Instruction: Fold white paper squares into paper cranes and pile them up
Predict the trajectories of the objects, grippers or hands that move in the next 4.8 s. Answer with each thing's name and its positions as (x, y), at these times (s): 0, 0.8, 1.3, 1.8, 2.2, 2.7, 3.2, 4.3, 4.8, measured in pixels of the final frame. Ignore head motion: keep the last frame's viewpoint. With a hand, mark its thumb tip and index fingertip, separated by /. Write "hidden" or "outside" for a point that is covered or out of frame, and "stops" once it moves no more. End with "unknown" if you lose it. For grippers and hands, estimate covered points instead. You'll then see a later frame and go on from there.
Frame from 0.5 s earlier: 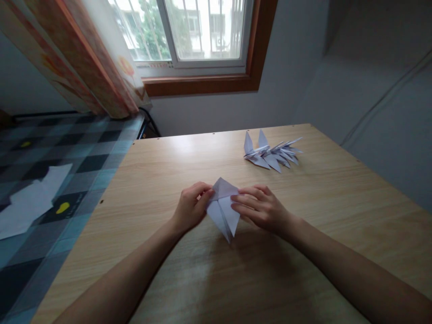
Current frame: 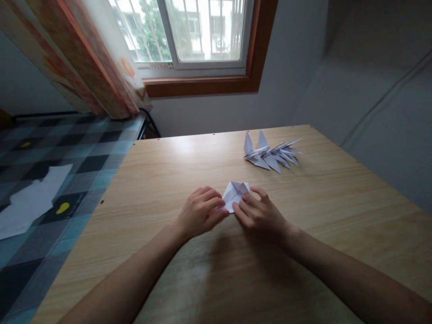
partly folded white paper crane: (234, 197) (234, 193) (234, 191) (233, 192) (231, 191) (232, 189) (231, 191) (218, 207) (228, 211)
left hand: (228, 210)/(225, 208) (225, 212)/(221, 214) (225, 210)/(222, 212) (223, 210)/(221, 214) (220, 208)/(220, 213) (220, 211)/(228, 209) (228, 220)/(230, 215) (221, 196)/(220, 202) (220, 196)/(221, 199)
right hand: (238, 207)/(236, 208) (245, 207)/(242, 202) (241, 200)/(243, 201) (241, 203)/(244, 206) (234, 194)/(236, 198) (244, 194)/(250, 177) (238, 193)/(237, 187) (234, 208)/(224, 198) (233, 195)/(232, 198)

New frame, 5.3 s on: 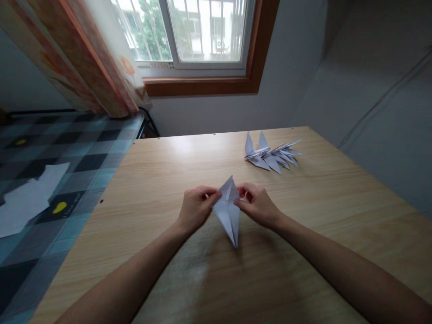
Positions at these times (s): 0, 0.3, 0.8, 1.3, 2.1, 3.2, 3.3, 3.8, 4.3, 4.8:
left hand: (220, 194)/(222, 195) (224, 196)/(225, 206) (230, 218)/(224, 210) (232, 221)/(224, 210) (226, 213)/(228, 202) (221, 210)/(230, 198) (221, 209)/(230, 197) (218, 205)/(225, 192) (217, 202)/(218, 188) (224, 212)/(217, 185)
right hand: (236, 201)/(232, 193) (241, 198)/(234, 202) (233, 219)/(232, 215) (232, 245)/(241, 230) (239, 218)/(237, 218) (241, 214)/(239, 215) (239, 213)/(233, 213) (244, 220)/(240, 222) (235, 239)/(234, 236) (233, 221)/(228, 196)

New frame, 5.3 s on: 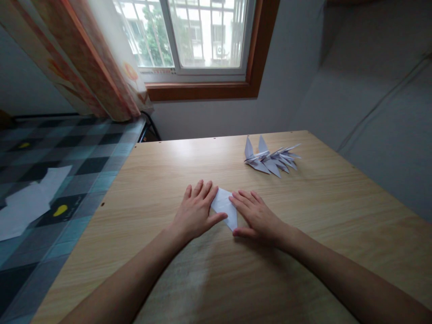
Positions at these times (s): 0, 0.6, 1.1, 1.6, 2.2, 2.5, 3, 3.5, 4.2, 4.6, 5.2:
left hand: (225, 214)/(218, 188) (225, 214)/(219, 189) (225, 217)/(226, 193) (229, 223)/(227, 195) (229, 222)/(226, 193) (229, 223)/(223, 191) (228, 224)/(221, 190) (221, 215)/(223, 193) (210, 211)/(221, 207) (211, 209)/(220, 209) (214, 204)/(218, 202)
right hand: (232, 233)/(228, 200) (231, 239)/(228, 202) (232, 224)/(232, 197) (230, 237)/(233, 198) (228, 231)/(231, 198) (228, 236)/(233, 198) (221, 254)/(225, 229) (226, 228)/(223, 211) (238, 208)/(229, 200) (236, 210)/(230, 204) (232, 205)/(232, 208)

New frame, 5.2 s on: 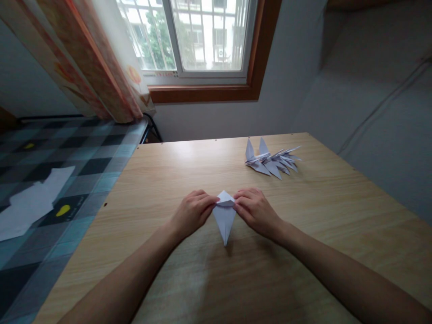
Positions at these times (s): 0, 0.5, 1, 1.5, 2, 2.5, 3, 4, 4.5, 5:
partly folded white paper crane: (225, 213) (224, 208) (226, 208) (225, 205) (224, 203) (224, 200) (238, 197) (229, 206) (229, 208) (229, 210)
left hand: (216, 204)/(220, 203) (215, 203)/(218, 200) (221, 213)/(218, 199) (220, 209)/(218, 194) (215, 200)/(210, 184) (222, 200)/(219, 185) (211, 195)/(209, 181) (220, 207)/(218, 193) (231, 223)/(221, 217) (231, 225)/(221, 216)
right hand: (234, 205)/(233, 209) (231, 201)/(234, 194) (234, 204)/(235, 198) (237, 199)/(236, 200) (236, 194)/(239, 196) (232, 196)/(234, 186) (245, 188)/(243, 187) (236, 204)/(236, 199) (244, 205)/(236, 208) (233, 234)/(228, 198)

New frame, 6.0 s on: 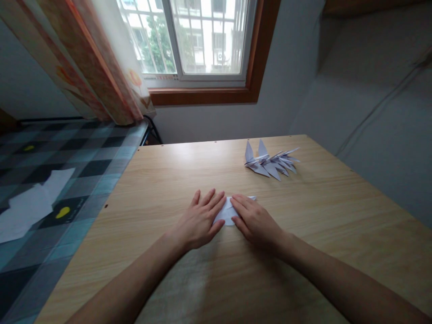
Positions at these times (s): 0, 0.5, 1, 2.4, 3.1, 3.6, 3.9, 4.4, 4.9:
left hand: (223, 221)/(228, 199) (222, 220)/(224, 197) (222, 220)/(221, 195) (226, 221)/(223, 221) (223, 221)/(227, 219) (227, 224)/(226, 218) (226, 224)/(231, 215) stops
right hand: (234, 216)/(227, 203) (231, 225)/(237, 197) (243, 208)/(241, 200) (236, 213)/(238, 217) (239, 217)/(235, 219) (252, 216)/(252, 225) (238, 201)/(233, 192) (236, 202)/(233, 202) (237, 203)/(232, 202)

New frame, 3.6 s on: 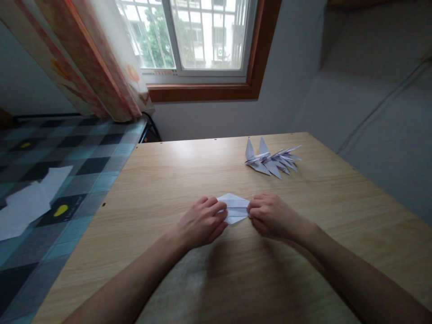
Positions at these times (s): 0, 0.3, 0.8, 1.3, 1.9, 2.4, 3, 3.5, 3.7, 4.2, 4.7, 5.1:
left hand: (227, 223)/(226, 218) (226, 224)/(231, 215) (226, 223)/(232, 214) (226, 223)/(231, 214) (226, 223)/(234, 214) (227, 223)/(233, 216) (233, 237)/(234, 221) (228, 220)/(230, 216) (225, 216)/(229, 216) (224, 216)/(227, 206) (224, 213)/(227, 209) (225, 216)/(228, 208)
right hand: (252, 216)/(253, 224) (238, 200)/(233, 191) (236, 201)/(232, 201) (237, 202)/(231, 201) (241, 203)/(233, 206) (241, 210)/(234, 208) (244, 200)/(244, 199) (235, 214)/(235, 212) (235, 215)/(235, 211) (235, 217)/(235, 210) stops

